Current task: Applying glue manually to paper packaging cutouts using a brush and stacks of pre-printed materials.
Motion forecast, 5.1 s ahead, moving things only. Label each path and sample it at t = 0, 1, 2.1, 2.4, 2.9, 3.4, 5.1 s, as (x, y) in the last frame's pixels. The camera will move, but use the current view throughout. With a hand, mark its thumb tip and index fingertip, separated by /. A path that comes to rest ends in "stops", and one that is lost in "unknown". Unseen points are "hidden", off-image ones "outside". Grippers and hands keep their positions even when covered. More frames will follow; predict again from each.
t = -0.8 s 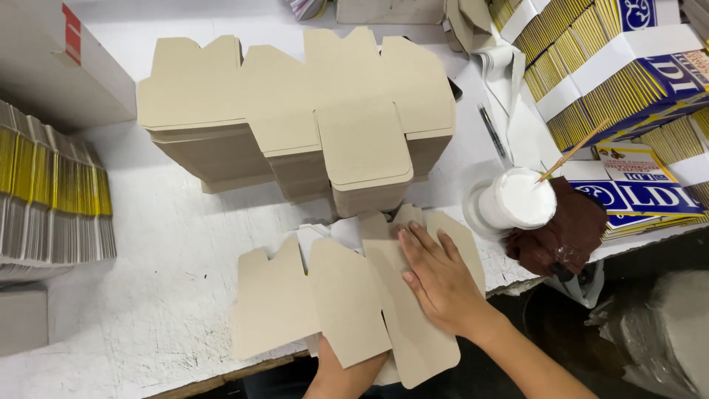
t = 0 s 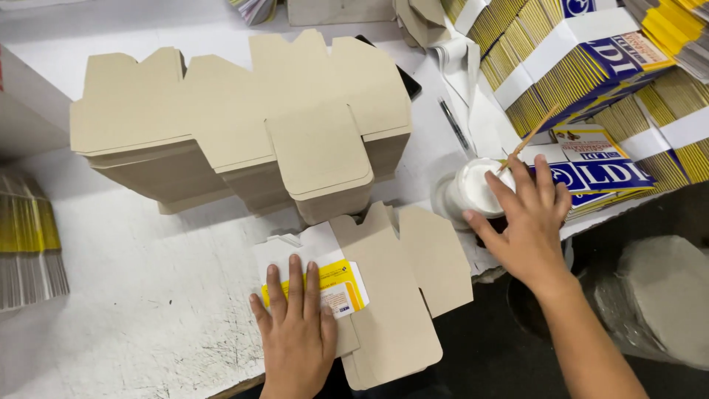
die-cut carton blank with yellow print: (371, 290) (362, 289) (360, 287) (350, 288) (354, 286) (342, 285) hidden
die-cut carton blank with yellow print: (260, 105) (260, 105) (260, 105) (260, 105) (260, 105) (260, 105) (328, 303)
left hand: (327, 310)/(310, 266) (353, 314)/(319, 264) (356, 315)/(322, 266) (354, 313)/(321, 266) (358, 313)/(328, 264) (374, 319)/(354, 272) unknown
right hand: (465, 219)/(485, 180) (443, 273)/(428, 260) (438, 276)/(434, 243) (395, 307)/(387, 250) (383, 297)/(380, 250) (370, 255)/(371, 198) (379, 302)/(376, 256)

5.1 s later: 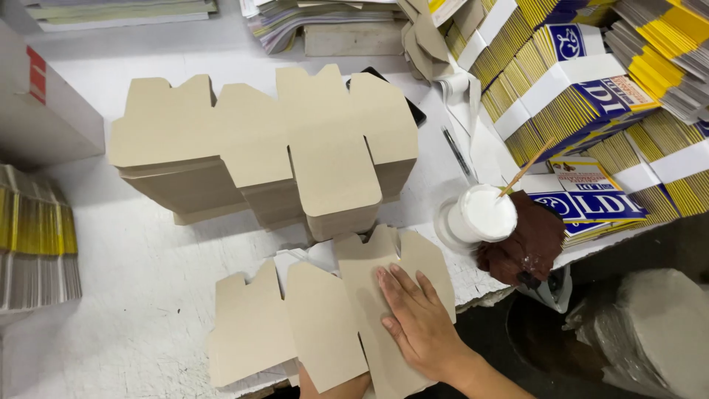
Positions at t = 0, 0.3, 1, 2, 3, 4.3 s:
die-cut carton blank with yellow print: (338, 316) (361, 319) (354, 308) stops
right hand: (385, 320)/(383, 274) (386, 319)/(385, 274) (382, 307)/(359, 294) (399, 315)/(397, 270) (381, 314)/(377, 267) (349, 159)/(334, 109)

